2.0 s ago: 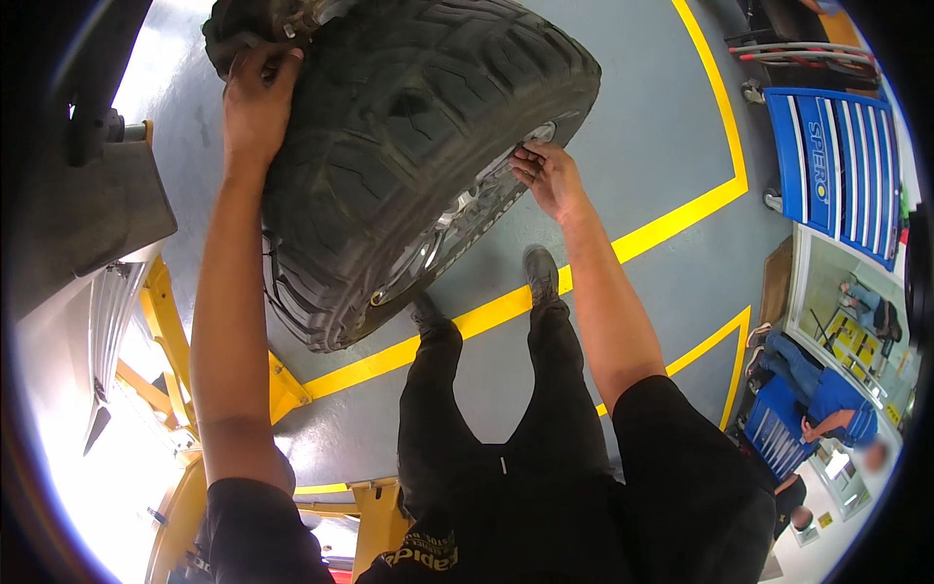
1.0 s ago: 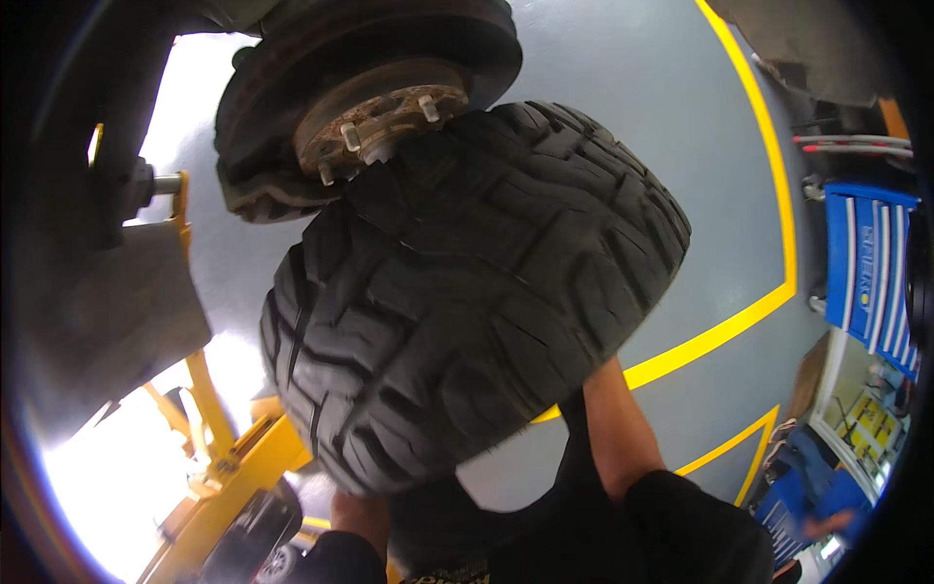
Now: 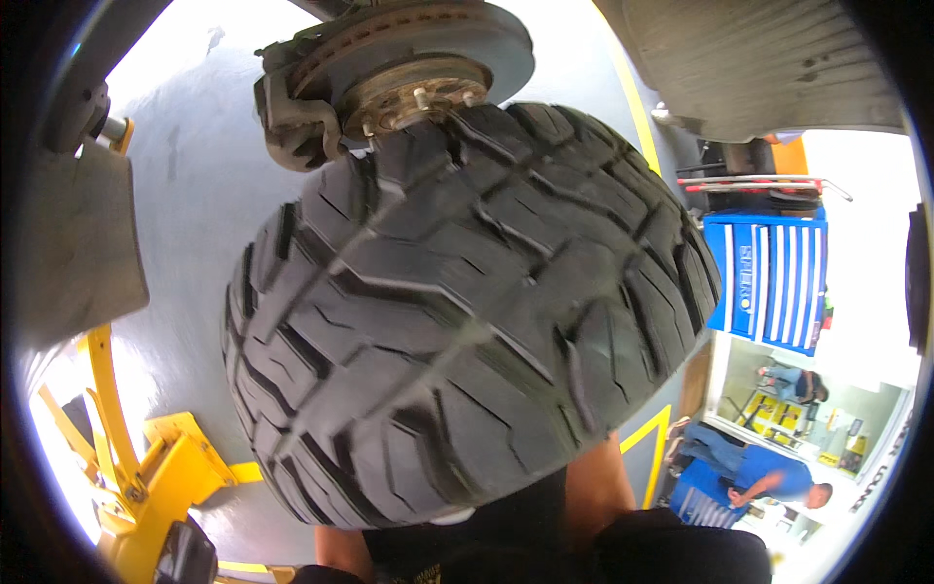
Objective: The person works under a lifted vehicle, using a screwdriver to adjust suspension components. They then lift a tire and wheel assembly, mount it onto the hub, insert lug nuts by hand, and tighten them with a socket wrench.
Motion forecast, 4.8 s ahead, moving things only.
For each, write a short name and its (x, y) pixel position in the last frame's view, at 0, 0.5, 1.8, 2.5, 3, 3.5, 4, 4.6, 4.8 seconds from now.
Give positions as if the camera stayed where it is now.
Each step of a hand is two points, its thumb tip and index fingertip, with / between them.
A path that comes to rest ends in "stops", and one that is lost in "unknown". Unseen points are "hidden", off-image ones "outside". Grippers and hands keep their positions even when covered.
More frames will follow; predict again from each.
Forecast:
off-road tire on alloy wheel: (467, 314) (469, 248) (442, 194) (433, 171) (443, 172) (437, 187) (443, 202) (479, 200) (480, 191)
left hand: (316, 441)/(331, 425) (326, 399)/(345, 376) (217, 347)/(218, 316) (214, 350)/(206, 309) (220, 360)/(215, 333) (208, 359)/(209, 321) (208, 375)/(190, 354) (195, 343)/(182, 336) (177, 345)/(171, 337)
right hand: (626, 340)/(605, 313) (825, 271)/(760, 191) (713, 193)/(683, 145) (663, 183)/(655, 154) (666, 164)/(656, 137) (702, 162)/(681, 132) (673, 151)/(651, 122) (695, 189)/(683, 163) (695, 193)/(686, 171)

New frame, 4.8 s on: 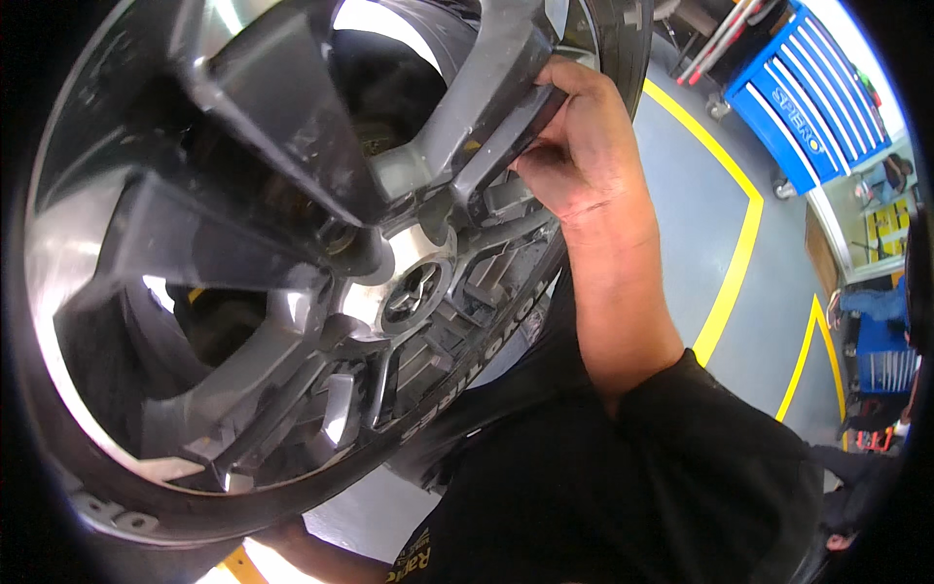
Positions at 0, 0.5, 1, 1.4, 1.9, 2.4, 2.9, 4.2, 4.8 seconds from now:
off-road tire on alloy wheel: (350, 263) (303, 290) (283, 296) (308, 287) (329, 238) (366, 167) (353, 185) (373, 226) (373, 226)
bunch of chrome lug nuts: hidden hidden hidden hidden (157, 513) (151, 488) hidden hidden hidden
left hand: (249, 486)/(247, 482) (221, 485)/(228, 476) (222, 486)/(229, 473) (229, 489)/(236, 472) (261, 446)/(268, 417) (146, 494)/(141, 494) (153, 470)/(143, 464) (142, 475)/(134, 471) (170, 506)/(161, 505)
right hand: (538, 68)/(500, 60) (535, 62)/(486, 101) (565, 80)/(485, 101) (554, 76)/(497, 76) (565, 72)/(544, 57) (565, 15)/(549, 5) (557, 39)/(538, 35) (524, 178)/(530, 190) (492, 268)/(504, 258)

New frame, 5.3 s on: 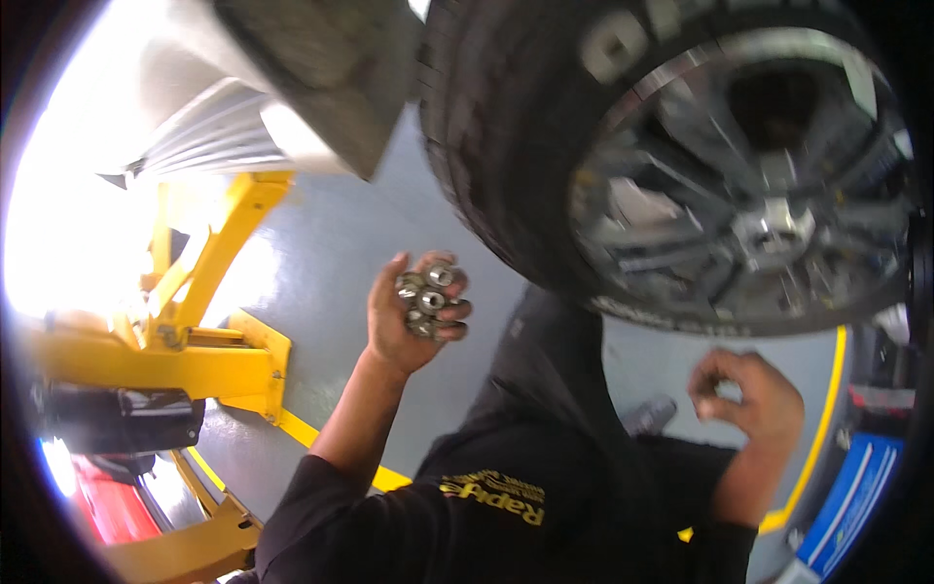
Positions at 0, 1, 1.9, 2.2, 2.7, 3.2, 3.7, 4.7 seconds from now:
bunch of chrome lug nuts: (426, 299) (618, 344) (570, 328) (573, 326) (572, 319) (569, 319) (564, 308) (630, 337)
single chrome lug nut: hidden (721, 302) (790, 183) (788, 185) (789, 174) (785, 183) hidden hidden
left hand: (395, 257)/(433, 261) (652, 306)/(647, 326) (587, 289)/(596, 311) (590, 288)/(599, 310) (591, 287)/(599, 307) (585, 284)/(594, 304) (582, 277)/(589, 294) (657, 307)/(656, 324)
right hand: (694, 418)/(697, 392) (710, 318)/(726, 297) (781, 186)/(799, 195) (781, 194)/(800, 194) (778, 183)/(797, 197) (775, 188)/(796, 196) (756, 180)/(776, 184) (709, 154)/(728, 148)

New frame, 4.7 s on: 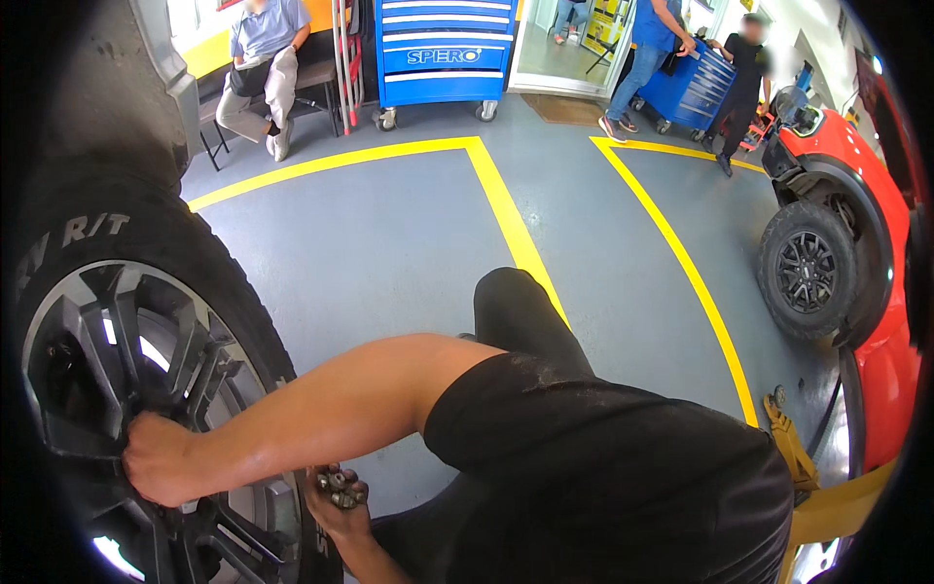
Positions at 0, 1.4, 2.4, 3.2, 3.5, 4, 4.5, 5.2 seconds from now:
bunch of chrome lug nuts: (341, 486) (492, 522) (772, 121) (894, 360) hidden hidden hidden hidden
left hand: (305, 471)/(319, 466) (382, 381)/(440, 499) (776, 131)/(777, 122) (898, 357)/(891, 372) unknown
right hand: (165, 489)/(152, 465) (734, 296)/(732, 313) (701, 493)/(680, 506) unknown

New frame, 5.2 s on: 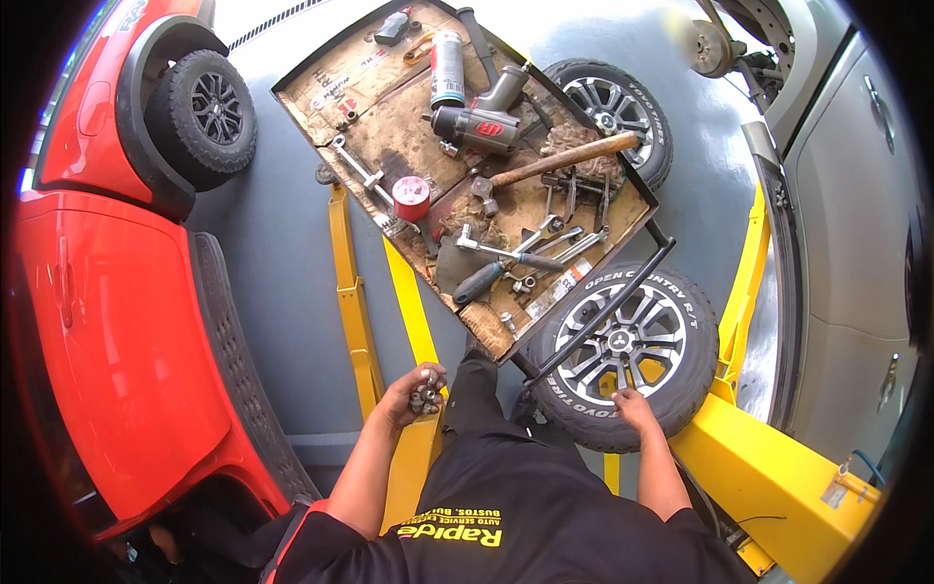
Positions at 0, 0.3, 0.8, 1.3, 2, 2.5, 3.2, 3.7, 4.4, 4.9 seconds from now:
bunch of chrome lug nuts: (426, 394) (433, 399) (547, 467) (637, 538) (682, 560) (681, 564) outside outside stops
left hand: (428, 373)/(440, 373) (441, 387)/(449, 381) (556, 472)/(557, 464) (641, 542)/(638, 535) (685, 563)/(681, 559) (683, 565)/(680, 562) outside outside stops
right hand: (614, 394)/(614, 400) (611, 402)/(609, 410) (601, 500)/(594, 500) (596, 559)/(584, 557) (554, 575)/(553, 571) outside outside outside outside outside

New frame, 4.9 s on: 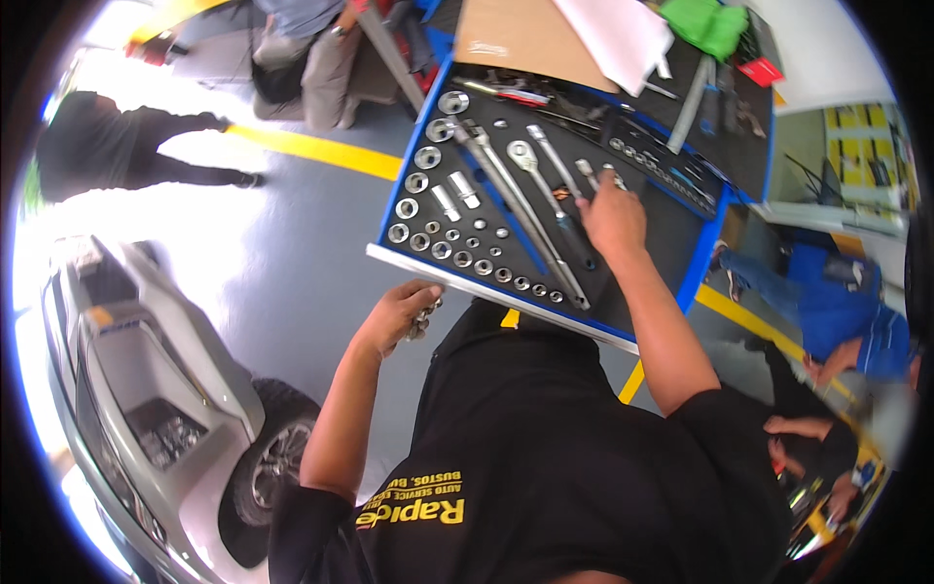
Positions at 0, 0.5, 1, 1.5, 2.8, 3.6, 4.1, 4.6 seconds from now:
bunch of chrome lug nuts: (422, 317) (370, 277) (392, 324) (386, 338) (421, 316) (461, 336) (444, 332) hidden
short socket extension bar: (591, 180) (605, 173) (410, 229) (419, 252) (487, 255) (501, 246) (524, 277) (556, 327)
chrome socket: (419, 242) (419, 242) hidden hidden (435, 255) (493, 258) (486, 291) (477, 313)
left hand: (433, 286)/(438, 296) (369, 226)/(384, 251) (383, 299)/(406, 282) (372, 303)/(393, 303) (404, 264)/(423, 262) (461, 270)/(475, 279) (487, 317)/(478, 319) (477, 338)/(457, 328)
right hand: (584, 199)/(603, 182) (597, 177)/(596, 169) (422, 231)/(413, 218) (434, 243)/(435, 238) (511, 161)/(505, 198) (593, 100)/(609, 173) (681, 164)/(665, 234) (607, 307)/(557, 288)

